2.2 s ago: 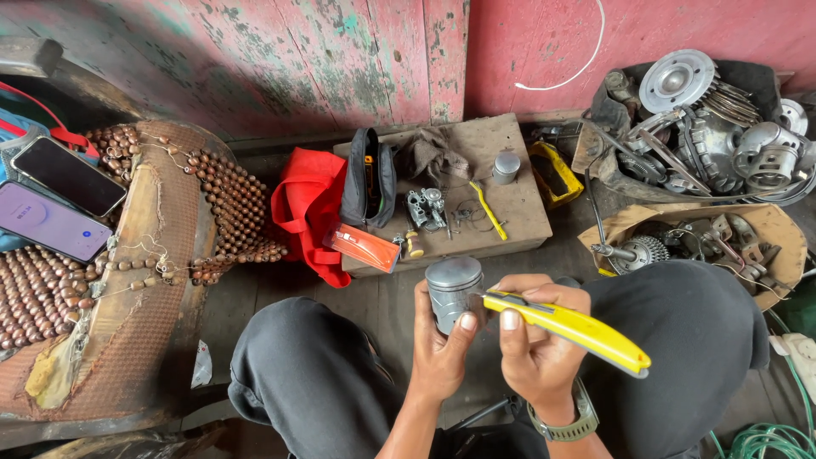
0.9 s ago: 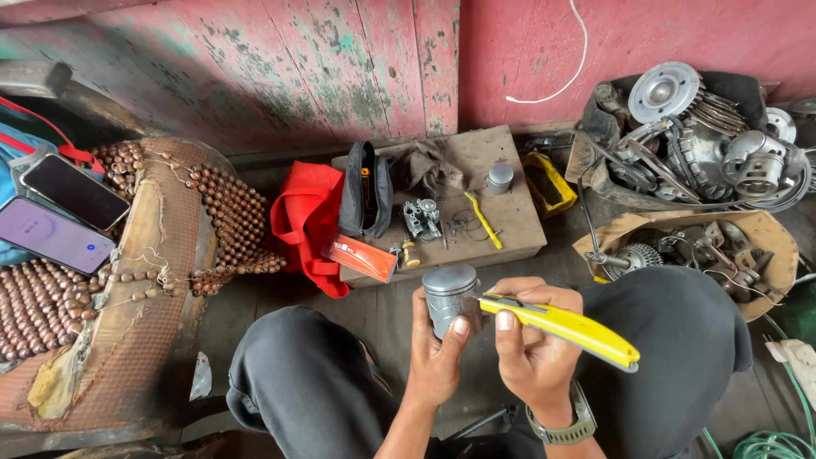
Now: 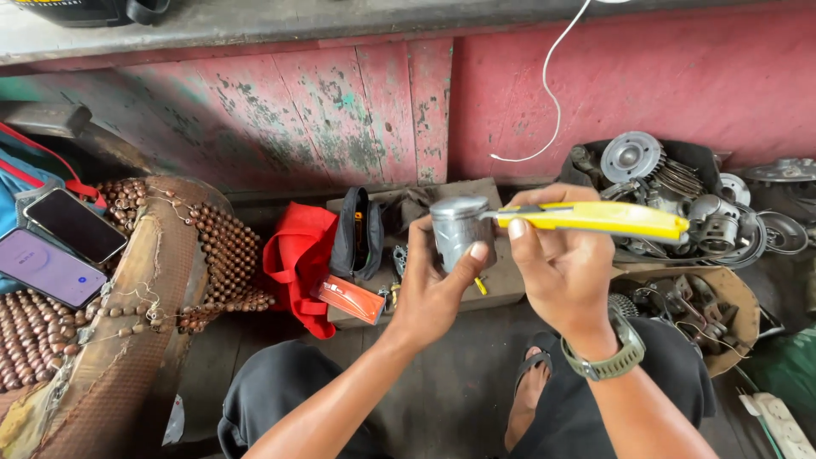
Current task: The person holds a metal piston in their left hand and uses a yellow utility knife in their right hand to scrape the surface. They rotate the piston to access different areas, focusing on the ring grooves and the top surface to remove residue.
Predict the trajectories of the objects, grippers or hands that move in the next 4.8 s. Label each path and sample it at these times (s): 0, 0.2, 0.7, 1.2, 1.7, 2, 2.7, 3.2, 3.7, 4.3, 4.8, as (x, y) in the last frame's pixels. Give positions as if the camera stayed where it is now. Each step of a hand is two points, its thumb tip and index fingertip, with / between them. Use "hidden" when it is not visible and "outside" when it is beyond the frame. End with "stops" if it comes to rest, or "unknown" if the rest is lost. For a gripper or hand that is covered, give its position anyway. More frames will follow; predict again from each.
gray metal piston: (463, 232) (453, 248) (450, 249) (452, 251) (451, 253) (451, 253) (451, 254) stops
yellow utility knife: (592, 218) (558, 228) (551, 239) (550, 246) (553, 250) (559, 247) (556, 253) (561, 250) (564, 253) stops
left hand: (479, 249)/(453, 225) (468, 263)/(448, 241) (465, 268)/(447, 245) (464, 270)/(452, 248) (461, 272)/(453, 249) (459, 273)/(453, 243) (460, 274)/(456, 239) (457, 273)/(454, 242) (458, 278)/(455, 243) stops
right hand: (517, 223)/(536, 202) (494, 235)/(505, 217) (494, 244)/(511, 226) (490, 250)/(507, 234) (492, 250)/(510, 233) (497, 248)/(516, 232) (492, 254)/(510, 238) (498, 249)/(516, 233) (501, 252)/(518, 235) stops

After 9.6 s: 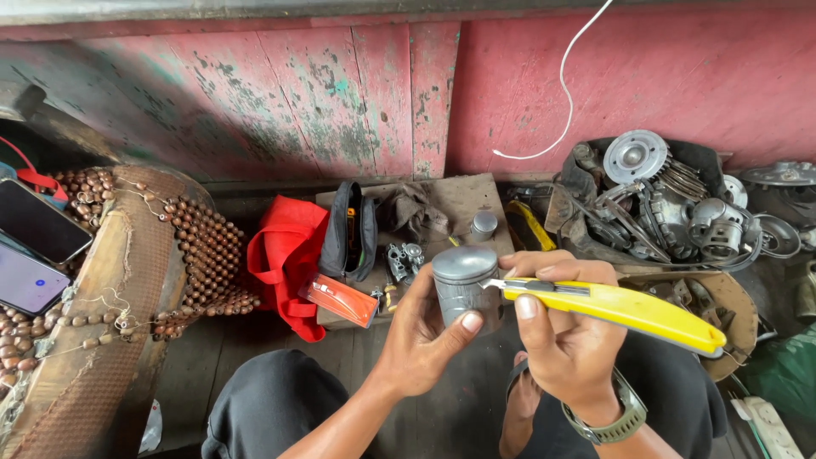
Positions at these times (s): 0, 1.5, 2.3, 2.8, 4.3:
yellow utility knife: (611, 306) (615, 303) (611, 307) (593, 304) (601, 307)

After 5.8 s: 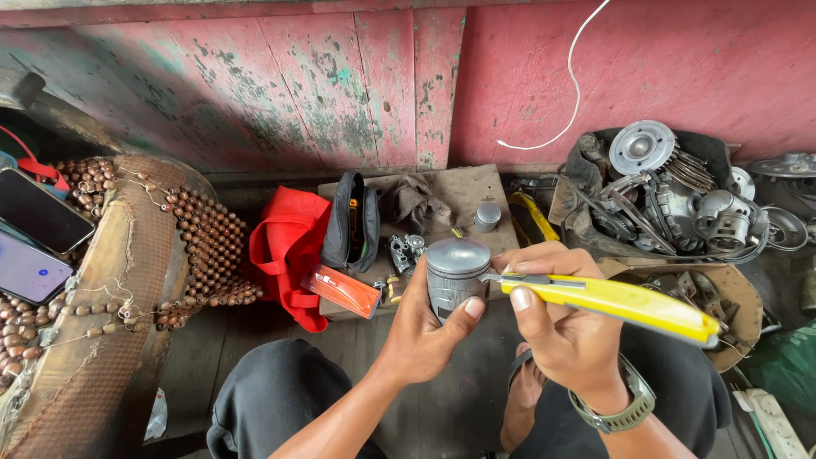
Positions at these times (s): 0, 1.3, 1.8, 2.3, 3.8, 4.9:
yellow utility knife: (606, 298) (611, 301) (609, 303) (602, 316) (608, 307) (615, 302)

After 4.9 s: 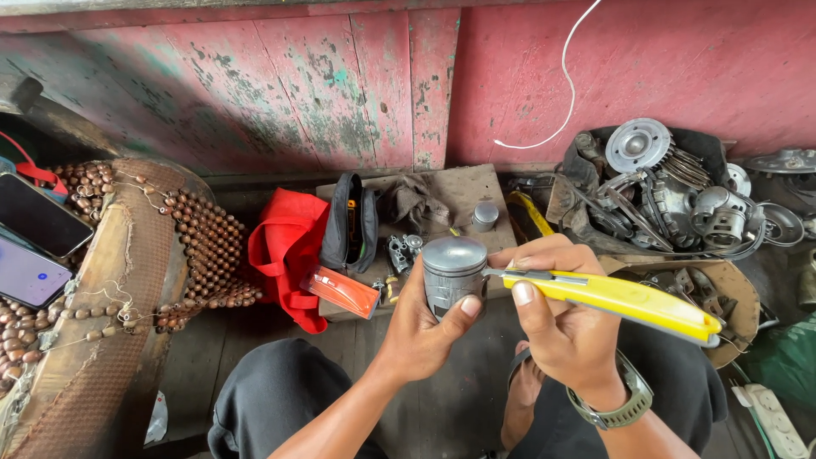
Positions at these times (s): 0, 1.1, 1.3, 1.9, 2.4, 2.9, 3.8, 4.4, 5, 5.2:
yellow utility knife: (608, 296) (613, 297) (611, 303) (617, 299) (634, 290) (629, 293) (604, 313) (578, 338) (604, 322) (614, 302)
right hand: (521, 284)/(526, 265) (525, 286)/(529, 268) (522, 292)/(526, 273) (527, 289)/(528, 270) (547, 282)/(535, 272) (541, 283)/(534, 271) (513, 291)/(521, 271) (500, 304)/(514, 278) (516, 297)/(527, 277) (523, 287)/(528, 270)

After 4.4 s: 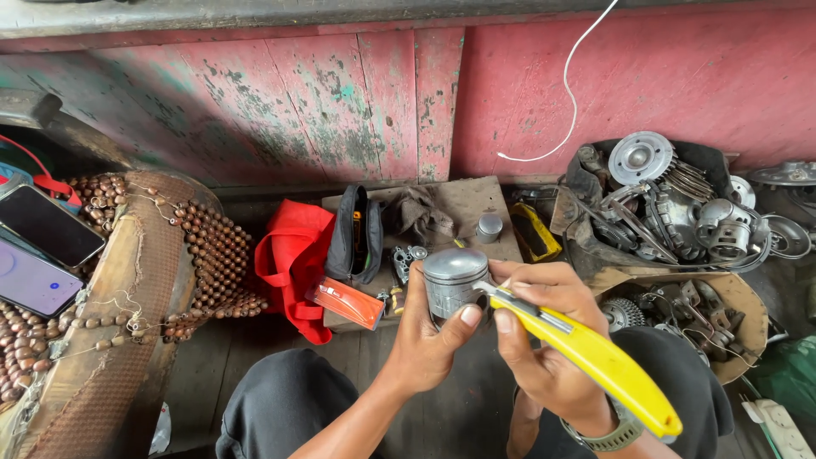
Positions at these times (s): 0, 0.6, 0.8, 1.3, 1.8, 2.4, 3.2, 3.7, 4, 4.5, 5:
yellow utility knife: (584, 349) (610, 334) (619, 314) (624, 305) (638, 304) (608, 322) (600, 327) (594, 336) (598, 331) (594, 334) (589, 333)
right hand: (506, 315)/(520, 290) (522, 309)/(533, 289) (529, 299)/(534, 282) (534, 297)/(534, 281) (550, 296)/(539, 286) (520, 300)/(526, 281) (513, 301)/(523, 280) (511, 309)/(517, 286) stops

